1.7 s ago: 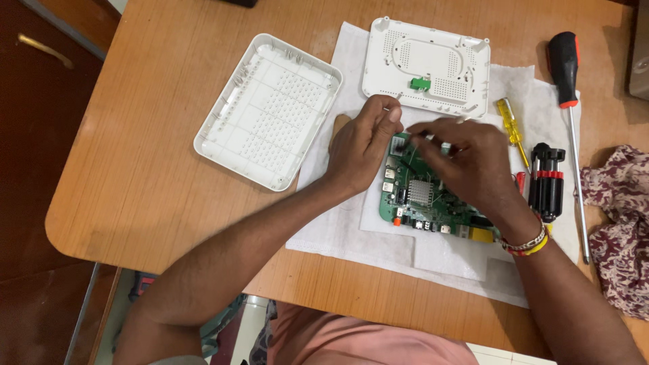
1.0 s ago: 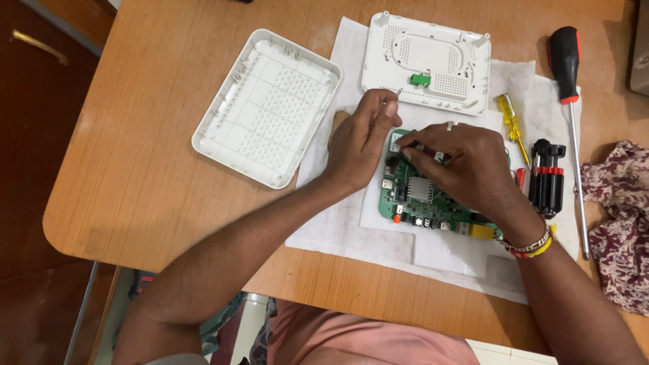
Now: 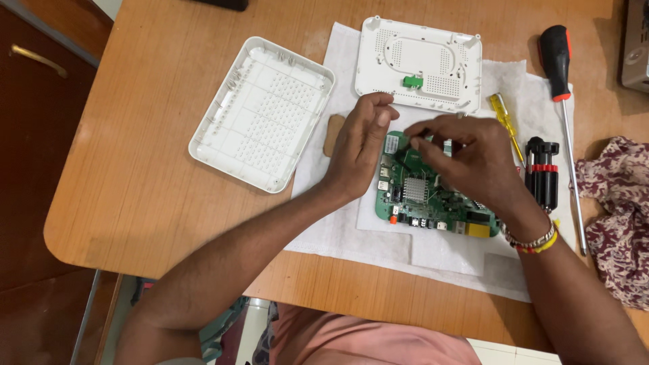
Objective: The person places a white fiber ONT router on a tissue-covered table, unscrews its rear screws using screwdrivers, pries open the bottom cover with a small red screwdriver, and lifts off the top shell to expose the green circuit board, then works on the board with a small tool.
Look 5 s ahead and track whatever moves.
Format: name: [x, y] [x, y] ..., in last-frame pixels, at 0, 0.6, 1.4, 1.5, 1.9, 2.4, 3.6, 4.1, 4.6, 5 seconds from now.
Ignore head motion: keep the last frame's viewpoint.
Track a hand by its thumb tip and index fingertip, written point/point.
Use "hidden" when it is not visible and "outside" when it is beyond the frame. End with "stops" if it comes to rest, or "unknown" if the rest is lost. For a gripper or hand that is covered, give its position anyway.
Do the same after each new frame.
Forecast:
small black brush: [405, 148] [405, 141] [406, 136] [398, 151] [411, 129] [395, 168] [389, 164] [406, 160] [403, 147] [393, 177]
left hand: [382, 115]/[391, 103] [395, 120]/[394, 126] [385, 112]/[392, 115] [385, 111]/[391, 112] [385, 111]/[389, 105] [387, 114]/[393, 113] stops
right hand: [416, 142]/[411, 132] [413, 149]/[408, 136] [411, 142]/[406, 131] [412, 141]/[408, 129] [423, 131]/[419, 118] [411, 168]/[403, 156] [405, 163]/[398, 151] [414, 164]/[409, 153] [418, 156]/[412, 145] [411, 176]/[403, 165]

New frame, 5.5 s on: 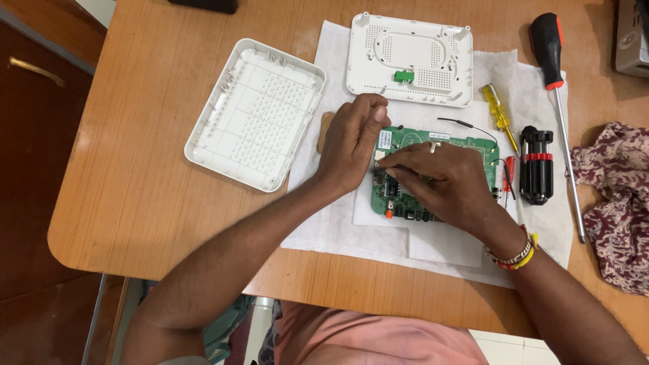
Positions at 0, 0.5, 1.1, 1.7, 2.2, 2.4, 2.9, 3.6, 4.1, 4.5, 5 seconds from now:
small black brush: [378, 170] [373, 178] [376, 210] [380, 216] [384, 188] [388, 197] [389, 185] [382, 169] [379, 167] [389, 159] [380, 156]
right hand: [395, 171]/[385, 162] [391, 184]/[381, 174] [395, 209]/[383, 203] [399, 214]/[388, 208] [402, 200]/[394, 192] [402, 203]/[393, 194] [402, 181]/[395, 176] [396, 168]/[387, 160] [396, 171]/[387, 161] [402, 162]/[394, 152] [394, 156]/[389, 146]

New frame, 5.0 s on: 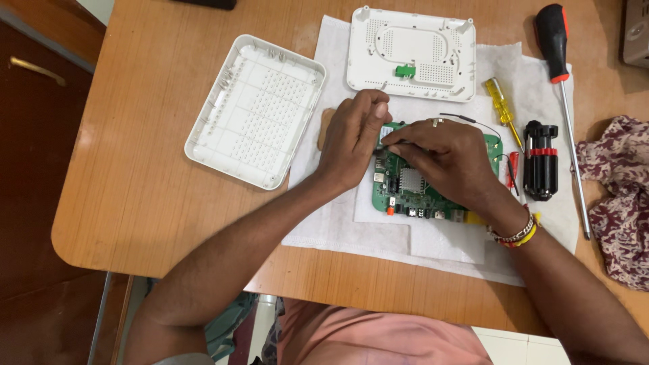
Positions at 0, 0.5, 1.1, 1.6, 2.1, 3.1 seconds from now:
small black brush: [382, 150] [399, 141] [418, 114] [456, 112] [543, 141] hidden
left hand: [381, 105]/[388, 104] [382, 103]/[385, 95] [380, 103]/[382, 93] [385, 105]/[385, 98] [389, 125]/[385, 119] [384, 121]/[381, 120]
right hand: [397, 150]/[392, 140] [409, 133]/[403, 122] [431, 109]/[426, 97] [473, 108]/[470, 98] [557, 131]/[544, 128] [510, 146]/[513, 140]

